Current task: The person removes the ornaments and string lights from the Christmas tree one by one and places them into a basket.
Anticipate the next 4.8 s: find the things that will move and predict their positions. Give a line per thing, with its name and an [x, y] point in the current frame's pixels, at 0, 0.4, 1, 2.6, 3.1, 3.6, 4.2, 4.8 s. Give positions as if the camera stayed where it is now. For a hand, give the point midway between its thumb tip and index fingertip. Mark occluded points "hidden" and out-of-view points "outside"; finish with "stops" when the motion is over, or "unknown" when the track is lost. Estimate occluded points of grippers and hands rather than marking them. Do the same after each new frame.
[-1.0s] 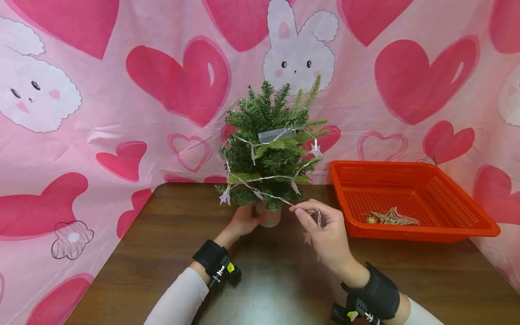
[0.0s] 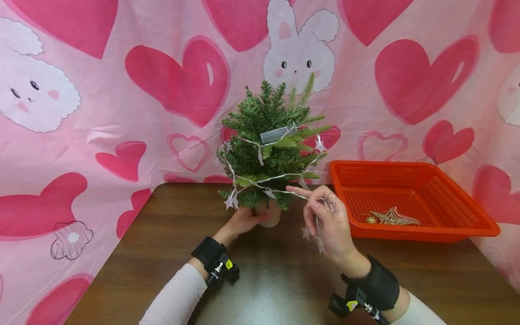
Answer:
star string lights: [319, 208] [314, 208] [302, 207] [310, 203] [313, 208] [315, 213] [314, 208] [294, 222]
right hand: [306, 200] [309, 200] [284, 205] [292, 198] [295, 205] [296, 215] [299, 205] [270, 223]

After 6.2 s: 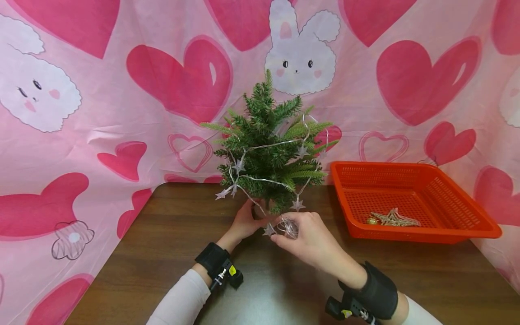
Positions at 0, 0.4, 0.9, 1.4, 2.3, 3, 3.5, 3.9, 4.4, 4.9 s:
star string lights: [288, 228] [288, 231] [299, 235] [300, 233] [308, 216] [316, 213] [316, 217] [316, 217] [317, 213] [312, 209]
right hand: [273, 234] [274, 240] [280, 240] [296, 223] [291, 207] [299, 204] [307, 201] [311, 200] [316, 195] [313, 184]

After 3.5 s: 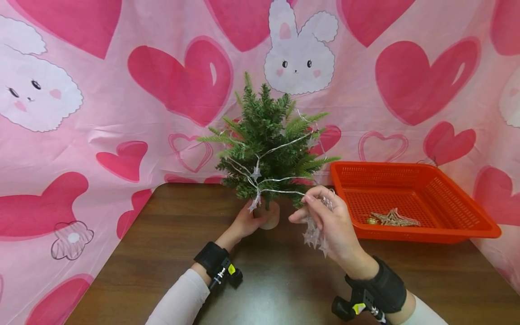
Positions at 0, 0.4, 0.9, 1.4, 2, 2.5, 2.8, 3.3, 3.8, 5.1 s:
star string lights: [317, 217] [317, 216] [317, 213] [312, 208] [303, 198] [295, 200] [294, 198] [304, 193] [298, 198] [298, 209]
right hand: [307, 201] [312, 199] [317, 194] [314, 184] [289, 189] [278, 198] [283, 196] [289, 187] [286, 195] [273, 202]

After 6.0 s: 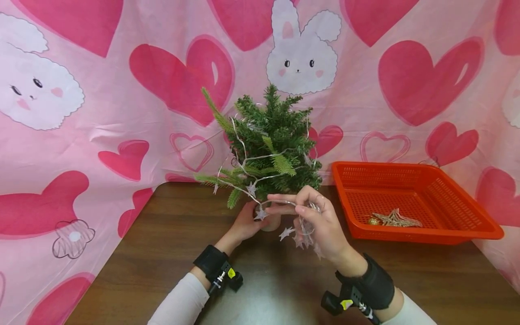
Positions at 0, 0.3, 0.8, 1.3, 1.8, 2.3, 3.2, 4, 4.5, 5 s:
star string lights: [306, 219] [303, 217] [296, 215] [292, 218] [288, 213] [289, 216] [297, 222] [309, 213] [312, 214] [313, 221]
right hand: [295, 211] [299, 205] [296, 197] [290, 196] [268, 214] [269, 218] [276, 221] [288, 209] [289, 211] [287, 220]

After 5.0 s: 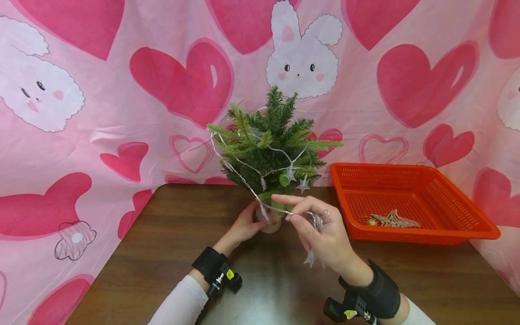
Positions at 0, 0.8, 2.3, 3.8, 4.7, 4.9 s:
star string lights: [315, 220] [317, 220] [297, 232] [296, 233] [301, 226] [299, 224]
right hand: [290, 219] [297, 216] [272, 232] [281, 239] [295, 227] [295, 218]

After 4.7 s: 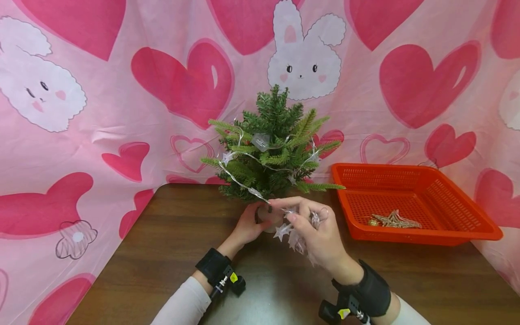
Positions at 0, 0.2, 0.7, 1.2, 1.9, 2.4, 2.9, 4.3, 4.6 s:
star string lights: [302, 224] [300, 222] [305, 212] [293, 207] [285, 213] [296, 209] hidden [307, 213] [306, 215]
right hand: [296, 225] [296, 216] [294, 207] [275, 202] [261, 211] [272, 206] unknown

